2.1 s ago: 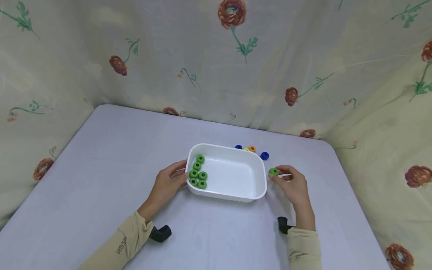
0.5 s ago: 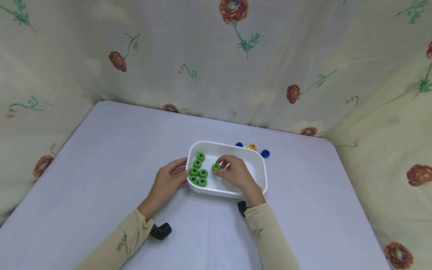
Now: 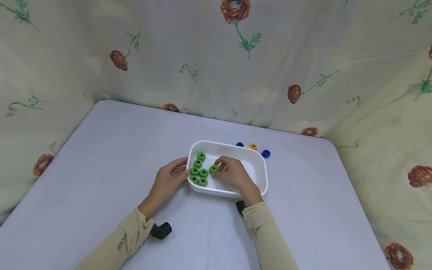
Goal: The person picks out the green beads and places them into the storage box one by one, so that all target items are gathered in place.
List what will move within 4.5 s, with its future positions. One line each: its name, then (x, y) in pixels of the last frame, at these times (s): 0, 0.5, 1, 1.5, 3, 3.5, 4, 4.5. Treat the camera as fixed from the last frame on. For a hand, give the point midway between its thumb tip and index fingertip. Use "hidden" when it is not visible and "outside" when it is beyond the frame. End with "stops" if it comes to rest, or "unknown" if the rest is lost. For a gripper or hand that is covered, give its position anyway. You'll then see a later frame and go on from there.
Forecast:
green bead: (214, 170) (208, 166) (203, 166) stops
right hand: (218, 168) (216, 166) (215, 164) (224, 157) (269, 161) (266, 162) (265, 162) (265, 169)

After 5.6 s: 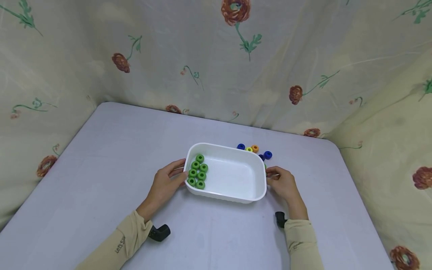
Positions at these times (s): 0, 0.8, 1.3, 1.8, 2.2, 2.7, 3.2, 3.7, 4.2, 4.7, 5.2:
green bead: hidden hidden (266, 173) (274, 167) (272, 159) (239, 159) (220, 160) (216, 165) (210, 162) (207, 161) (206, 159)
right hand: (266, 172) (266, 172) (267, 171) (276, 166) (274, 159) (244, 159) (224, 159) (220, 163) (219, 161) (216, 162) (218, 160)

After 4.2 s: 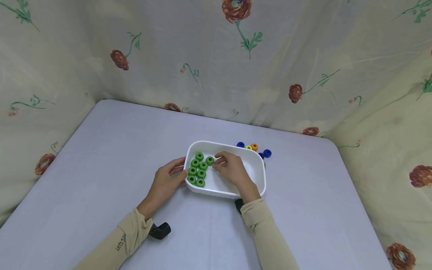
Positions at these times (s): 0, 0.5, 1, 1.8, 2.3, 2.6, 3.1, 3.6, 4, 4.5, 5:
right hand: (219, 160) (215, 161) (218, 158) (246, 153) (268, 154) (268, 158) (266, 160) stops

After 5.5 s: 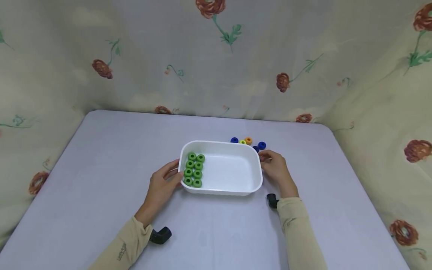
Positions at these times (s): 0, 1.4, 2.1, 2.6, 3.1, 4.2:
green bead: hidden (259, 156) (265, 152) (260, 146) (238, 153) (209, 176)
right hand: (260, 157) (262, 155) (268, 151) (263, 146) (242, 153) (216, 175)

